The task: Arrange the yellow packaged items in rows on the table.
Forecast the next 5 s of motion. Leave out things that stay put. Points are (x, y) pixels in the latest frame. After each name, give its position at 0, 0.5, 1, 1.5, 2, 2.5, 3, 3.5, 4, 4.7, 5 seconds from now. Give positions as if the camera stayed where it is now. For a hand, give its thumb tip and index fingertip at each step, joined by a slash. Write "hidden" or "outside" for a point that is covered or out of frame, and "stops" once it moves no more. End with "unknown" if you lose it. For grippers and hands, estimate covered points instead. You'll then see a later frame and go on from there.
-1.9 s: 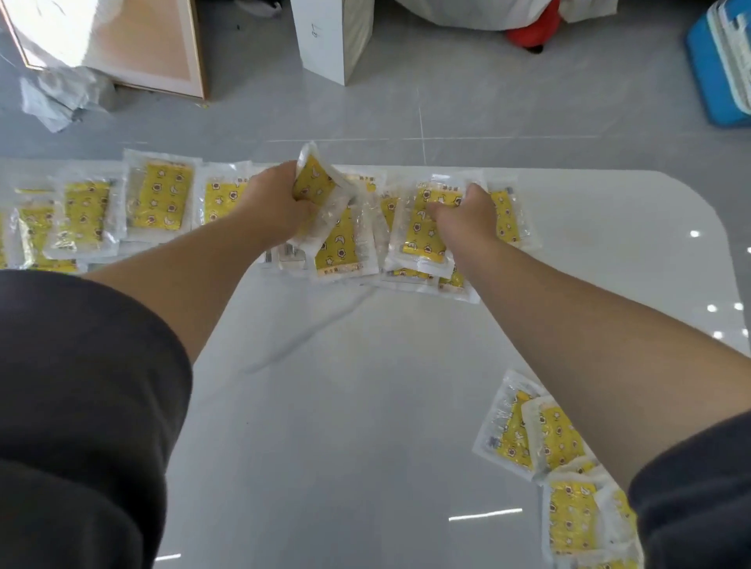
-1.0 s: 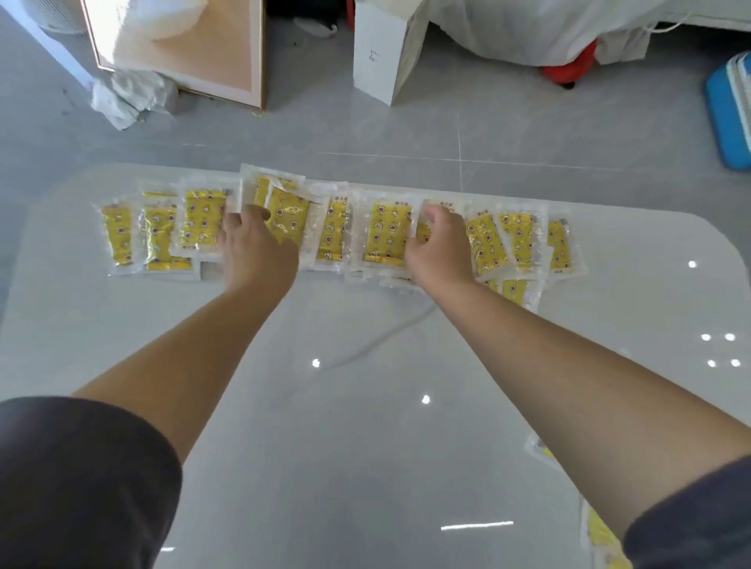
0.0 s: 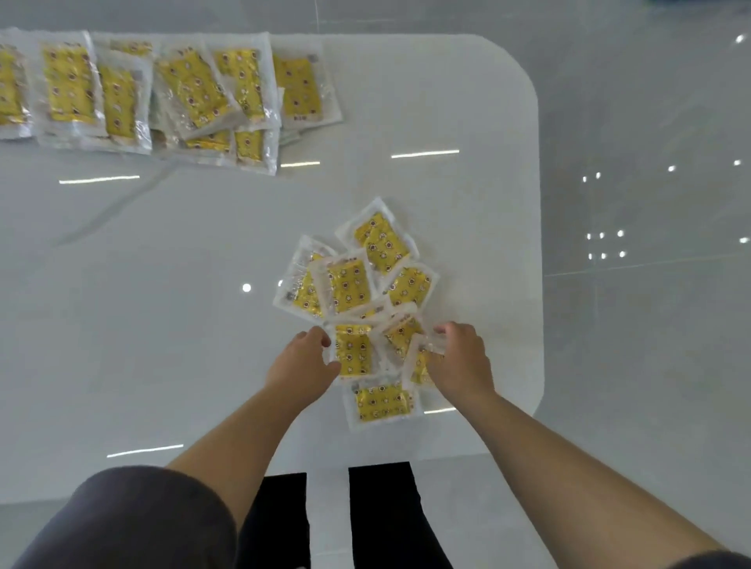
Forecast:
small stack of yellow packets: (353, 350) (356, 350) (347, 353) (379, 396) (381, 400) (280, 284) (63, 79) outside outside outside outside
yellow packet in clear wrapper: (422, 364) (422, 373) (428, 372) (418, 343) (424, 347) (403, 273) (215, 85) (187, 75) (25, 70) stops
yellow packet in clear wrapper: (402, 334) (402, 334) (402, 334) (397, 346) (400, 346) (359, 277) (167, 89) (96, 83) stops
left hand: (337, 359)/(326, 338) (359, 358)/(332, 317) (332, 351)/(325, 352) (362, 380)/(364, 376) (361, 380)/(362, 390) (255, 281)/(241, 286) (30, 77)/(9, 74) outside outside (198, 238)/(197, 224) (323, 286)/(287, 265)
right hand: (431, 357)/(434, 329) (431, 360)/(438, 343) (438, 371)/(434, 366) (423, 333)/(426, 337) (426, 332)/(427, 331) (397, 262)/(392, 249) (184, 62)/(212, 66) (144, 47)/(195, 62) (58, 75)/(43, 68) (338, 238)/(325, 229) (415, 262)/(429, 253)

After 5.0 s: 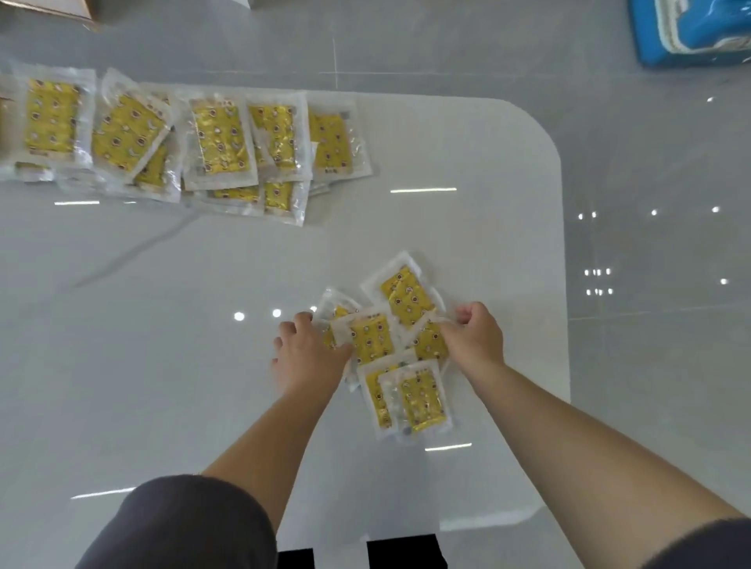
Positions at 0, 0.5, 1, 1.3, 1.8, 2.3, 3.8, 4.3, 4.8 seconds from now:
yellow packet in clear wrapper: (371, 337) (378, 341) (334, 323) (334, 318) (302, 320) outside outside stops
yellow packet in clear wrapper: (337, 323) (337, 323) (359, 336) (362, 334) (336, 314) (9, 177) outside stops
yellow packet in clear wrapper: (431, 340) (429, 351) (424, 303) (417, 295) (412, 295) (136, 172) (91, 106) stops
yellow packet in clear wrapper: (406, 294) (406, 294) (406, 294) (398, 290) (389, 277) (87, 153) (41, 117) stops
left hand: (349, 342)/(310, 317) (357, 341)/(346, 352) (317, 307)/(305, 304) (353, 330)/(310, 308) (317, 317)/(305, 314) outside outside (295, 426)/(295, 402) (397, 407)/(392, 405)
right hand: (444, 319)/(456, 309) (452, 335)/(456, 335) (423, 267)/(427, 263) (408, 304)/(440, 278) (396, 294)/(404, 287) (94, 160)/(121, 157) (197, 198)/(210, 177) (402, 424)/(447, 400) (409, 402)/(429, 382)

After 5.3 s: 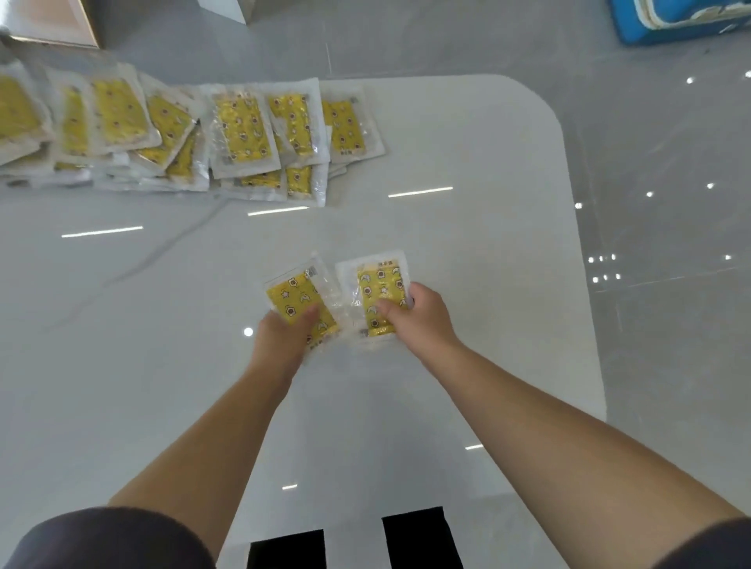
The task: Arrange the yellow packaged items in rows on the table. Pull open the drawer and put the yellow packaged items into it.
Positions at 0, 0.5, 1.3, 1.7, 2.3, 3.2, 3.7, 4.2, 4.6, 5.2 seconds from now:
yellow packet in clear wrapper: (302, 306) (113, 159) (94, 121) stops
yellow packet in clear wrapper: (383, 297) (240, 157) (203, 119) stops
left hand: (316, 305)/(321, 311) (92, 166)/(91, 170) (300, 309)/(275, 245) (424, 312)/(350, 253) (445, 308)/(370, 248) (494, 304)/(415, 247) (490, 278)/(405, 243) (495, 167)/(434, 190) (417, 54)/(400, 72) (290, 29)/(274, 39)
right hand: (380, 303)/(404, 312) (243, 162)/(254, 165) (376, 273)/(391, 214) (489, 300)/(485, 215) (495, 307)/(490, 210) (533, 219)/(475, 157) (535, 217)/(477, 154) (530, 79)/(493, 104) outside/(433, 10) outside

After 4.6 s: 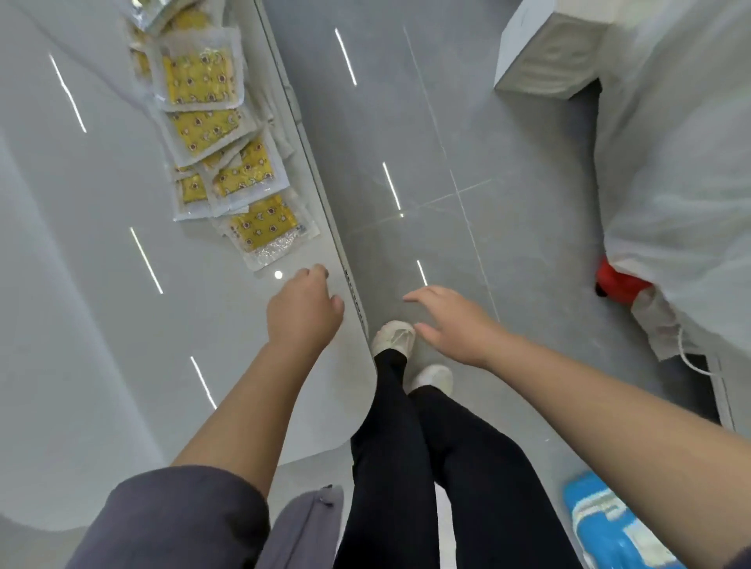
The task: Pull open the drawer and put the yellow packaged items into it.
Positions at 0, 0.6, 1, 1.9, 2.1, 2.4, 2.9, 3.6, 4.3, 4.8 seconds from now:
white drawer with wood-grain bottom: hidden (293, 122) (293, 122) (304, 101) (295, 78) (293, 86) (317, 71) (333, 58) (323, 49) (323, 49)
left hand: (329, 290)/(321, 274) (307, 149)/(302, 134) (267, 81)/(258, 19) (265, 78)/(249, 5) (262, 76)/(248, 3) (257, 79)/(247, 8) (255, 86)/(248, 10) (255, 77)/(251, 4) (243, 200)/(207, 192) (217, 201)/(210, 215)
right hand: (417, 322)/(404, 296) (417, 155)/(402, 146) (333, 72)/(332, 81) (316, 78)/(317, 84) (293, 53)/(314, 54) (292, 96)/(302, 72) (348, 79)/(343, 55) (389, 67)/(379, 52) (325, 147)/(324, 147) (275, 183)/(283, 191)

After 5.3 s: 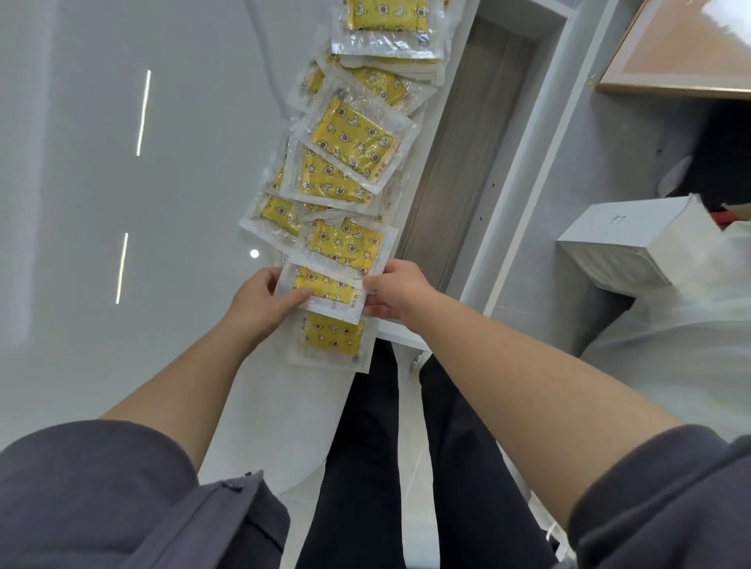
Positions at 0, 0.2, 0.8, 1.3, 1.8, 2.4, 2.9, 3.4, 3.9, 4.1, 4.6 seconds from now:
yellow packet in clear wrapper: (353, 138) (353, 138) (353, 138) (353, 138) (353, 138) (365, 145) (431, 213) (401, 190) (407, 224) (448, 273) (423, 295)
yellow packet in clear wrapper: (332, 333) (332, 333) (332, 333) (335, 334) (312, 243) (345, 128) (415, 199) (366, 175) (375, 208) (430, 264) (405, 286)
yellow packet in clear wrapper: (345, 245) (339, 252) (392, 292) (440, 284) (436, 265) (451, 227) (515, 197) (497, 195) (498, 191) (491, 193) (440, 216)
yellow packet in clear wrapper: (325, 286) (322, 295) (371, 325) (418, 304) (410, 286) (419, 244) (487, 213) (467, 211) (468, 207) (464, 208) (432, 231)
left hand: (310, 287)/(294, 278) (305, 269)/(297, 272) (362, 292)/(366, 289) (351, 336)/(297, 330) (312, 247)/(308, 233) (343, 123)/(324, 135) (411, 202)/(411, 184) (360, 178)/(354, 154) (369, 212)/(370, 190) (427, 265)/(426, 251) (400, 288)/(390, 286)
right hand: (367, 287)/(360, 276) (362, 295)/(357, 287) (381, 307)/(383, 300) (425, 292)/(428, 284) (421, 272)/(421, 264) (433, 230)/(435, 223) (498, 205)/(498, 198) (485, 201)/(482, 191) (485, 197)/(483, 191) (482, 198)/(479, 194) (443, 223)/(438, 208)

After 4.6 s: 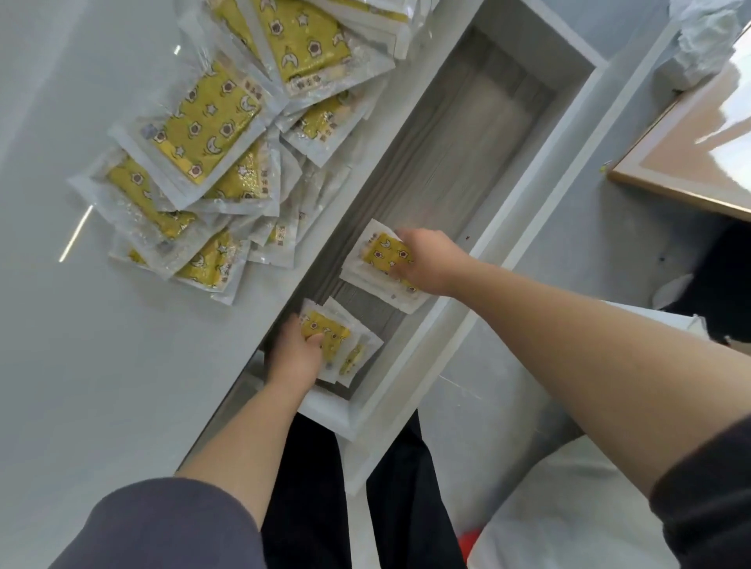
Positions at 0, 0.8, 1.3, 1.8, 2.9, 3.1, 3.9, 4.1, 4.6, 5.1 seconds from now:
yellow packet in clear wrapper: (349, 350) (347, 369) (336, 365) stops
yellow packet in clear wrapper: (325, 333) (323, 344) (383, 283) (401, 254) stops
yellow packet in clear wrapper: (390, 256) (390, 266) (385, 239) (425, 202) (432, 204) stops
yellow packet in clear wrapper: (375, 272) (367, 317) (367, 317) (367, 317) (367, 317) (367, 317) (367, 317) (367, 317) hidden hidden
pair of yellow packets: (208, 122) (208, 122) (208, 122) (208, 122) (208, 122) (208, 122) (160, 149) (166, 180) (184, 214) (255, 266)
left hand: (319, 333)/(309, 327) (319, 344)/(315, 333) (372, 284)/(373, 270) (369, 254)/(372, 224) (357, 289)/(372, 277) (249, 237)/(261, 228) (173, 160)/(113, 114) (169, 190)/(137, 165) (173, 232)/(202, 214) (185, 242)/(207, 230)
right hand: (391, 266)/(392, 246) (398, 270)/(394, 258) (388, 257)/(383, 257) (462, 185)/(441, 190) (418, 244)/(415, 202) (364, 236)/(354, 219) (266, 212)/(260, 211) (265, 227)/(269, 225) (279, 187)/(293, 240) (263, 263)/(299, 256)

